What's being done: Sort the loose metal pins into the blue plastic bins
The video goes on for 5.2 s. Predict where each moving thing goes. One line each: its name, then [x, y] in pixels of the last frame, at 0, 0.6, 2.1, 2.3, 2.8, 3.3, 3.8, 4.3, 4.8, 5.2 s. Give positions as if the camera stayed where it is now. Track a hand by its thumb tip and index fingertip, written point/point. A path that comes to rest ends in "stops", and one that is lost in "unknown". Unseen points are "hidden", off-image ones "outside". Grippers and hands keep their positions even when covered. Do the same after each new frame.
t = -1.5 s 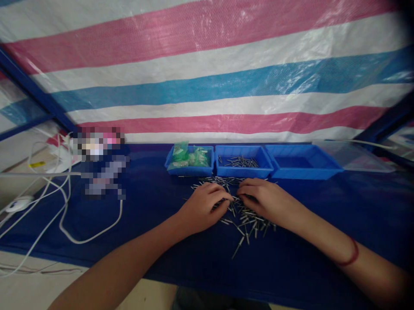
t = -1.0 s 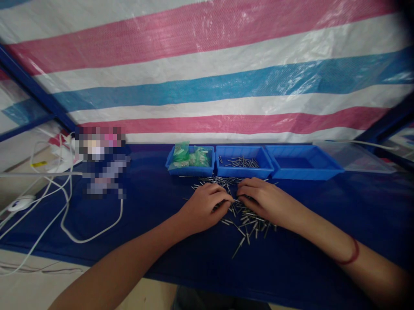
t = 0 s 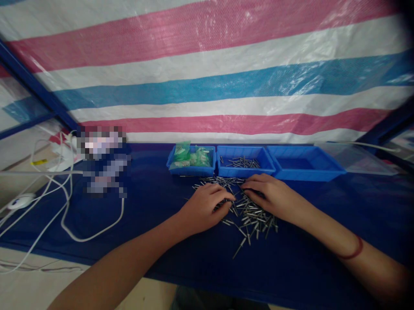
metal pin: hidden hidden hidden [237, 190] [233, 196] [232, 194] [237, 196] [240, 164] hidden hidden
left hand: [231, 204]/[236, 202] [231, 205]/[235, 204] [232, 206]/[236, 204] [236, 209]/[234, 199] [237, 203]/[235, 199] [233, 197]/[234, 195] [233, 198]/[235, 200] [229, 195]/[231, 180] [231, 202]/[236, 202] [232, 203]/[237, 204]
right hand: [247, 191]/[240, 191] [245, 194]/[245, 197] [252, 195]/[235, 194] [243, 192]/[236, 190] [238, 196]/[237, 195] [234, 200]/[232, 201] [241, 200]/[243, 197] [247, 173]/[244, 168] [246, 191]/[240, 190] [249, 191]/[235, 188]

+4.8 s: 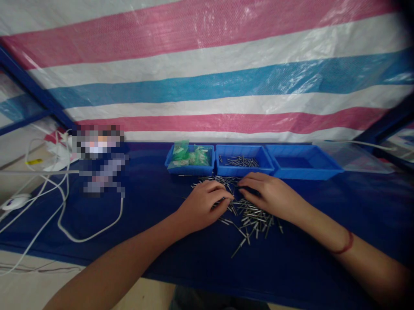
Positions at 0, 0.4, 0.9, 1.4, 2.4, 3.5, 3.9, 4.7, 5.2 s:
metal pin: hidden hidden [230, 191] [231, 190] [248, 160] hidden hidden hidden hidden
left hand: [230, 201]/[235, 201] [231, 203]/[235, 203] [232, 198]/[230, 190] [231, 194]/[229, 192] [222, 195]/[230, 193] [222, 199]/[228, 199] [225, 200]/[231, 192] [236, 202]/[234, 202] [231, 196]/[230, 197]
right hand: [244, 190]/[238, 189] [248, 190]/[233, 187] [235, 193]/[230, 194] [231, 195]/[228, 196] [253, 163]/[249, 160] [261, 191]/[264, 193] [252, 193]/[246, 191] [237, 201]/[235, 198] [240, 195]/[232, 193]

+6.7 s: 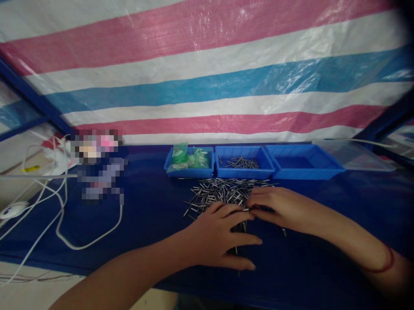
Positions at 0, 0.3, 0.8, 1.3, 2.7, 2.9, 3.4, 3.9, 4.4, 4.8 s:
metal pin: hidden hidden hidden hidden [235, 200] [236, 200] [242, 174] hidden hidden hidden
left hand: [256, 268]/[261, 241] [249, 248]/[253, 233] [245, 239]/[249, 225] [241, 229]/[245, 216] [239, 208]/[236, 208] [239, 209]/[236, 207] [235, 203]/[234, 199] [232, 203]/[234, 204] [232, 204]/[234, 204] [238, 209]/[237, 205]
right hand: [253, 213]/[252, 217] [254, 213]/[253, 216] [253, 210]/[249, 213] [250, 201]/[244, 204] [242, 204]/[238, 200] [244, 205]/[240, 204] [253, 179]/[246, 177] [261, 203]/[257, 208] [251, 205]/[249, 210] [245, 203]/[238, 205]

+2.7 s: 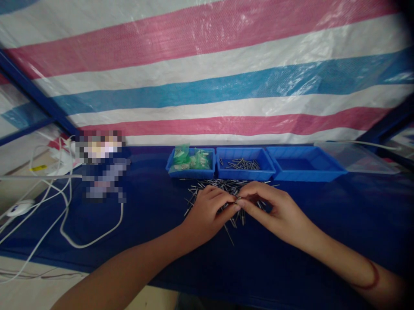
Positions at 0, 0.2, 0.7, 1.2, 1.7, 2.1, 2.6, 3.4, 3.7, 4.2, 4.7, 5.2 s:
metal pin: [235, 201] [236, 200] [243, 174] hidden hidden hidden hidden hidden hidden hidden hidden hidden
metal pin: hidden hidden hidden hidden hidden [236, 202] [237, 199] [248, 164] hidden hidden hidden hidden
left hand: [239, 208]/[236, 209] [240, 209]/[236, 207] [236, 203]/[235, 200] [232, 203]/[234, 204] [233, 204]/[235, 205] [238, 209]/[237, 205] [239, 208]/[238, 209] [236, 204]/[236, 195] [236, 209]/[237, 202] [231, 210]/[233, 201] [227, 210]/[235, 201] [233, 213]/[239, 207]
right hand: [242, 204]/[238, 201] [244, 205]/[240, 204] [253, 180]/[246, 178] [261, 204]/[257, 208] [251, 206]/[249, 211] [245, 203]/[239, 205] [242, 203]/[240, 200] [254, 174]/[250, 174] [259, 170]/[257, 170] [251, 205]/[246, 205] [257, 204]/[256, 209] [245, 201]/[247, 205]

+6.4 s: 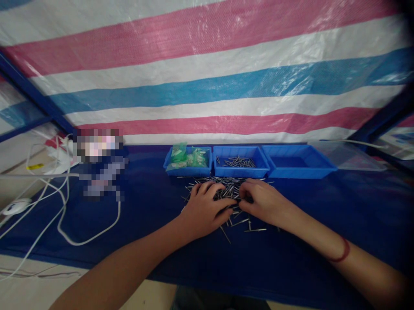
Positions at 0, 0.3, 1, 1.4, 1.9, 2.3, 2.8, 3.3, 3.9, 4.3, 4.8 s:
metal pin: hidden [234, 190] [229, 193] [235, 172] hidden hidden hidden hidden hidden hidden hidden
left hand: [231, 212]/[236, 203] [232, 206]/[230, 198] [232, 199]/[231, 198] [228, 195]/[229, 193] [215, 192]/[224, 188] [224, 197]/[229, 194] [226, 200]/[230, 197] [225, 202]/[230, 200] stops
right hand: [244, 200]/[244, 201] [240, 193]/[239, 197] [236, 196]/[231, 195] [244, 178]/[237, 178] [256, 183]/[250, 184] [248, 190]/[246, 192] [248, 192]/[248, 193] [250, 192]/[249, 195] [245, 195]/[242, 194] [245, 191]/[240, 194] [248, 193]/[242, 193]

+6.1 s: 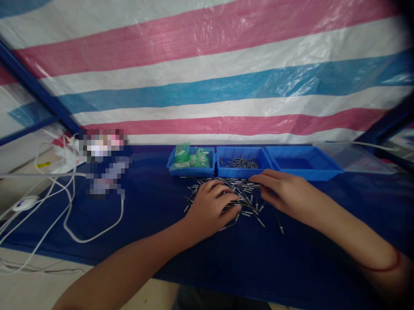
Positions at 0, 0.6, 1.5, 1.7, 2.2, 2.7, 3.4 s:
pile of loose metal pins: [232, 196] [232, 206] [232, 206] [232, 206] [232, 206] [218, 192] [227, 199]
metal pin: hidden [234, 187] [238, 195] [238, 193] hidden hidden hidden
left hand: [240, 208]/[241, 200] [232, 191]/[231, 190] [234, 195]/[238, 194] [235, 198]/[240, 199] [198, 175]/[211, 169] [202, 223]/[205, 194] [192, 224]/[197, 191]
right hand: [264, 189]/[252, 185] [238, 195]/[235, 193] [241, 199]/[246, 199] [242, 202]/[241, 198] [253, 156]/[255, 148] [231, 215]/[223, 196] [268, 220]/[258, 207]

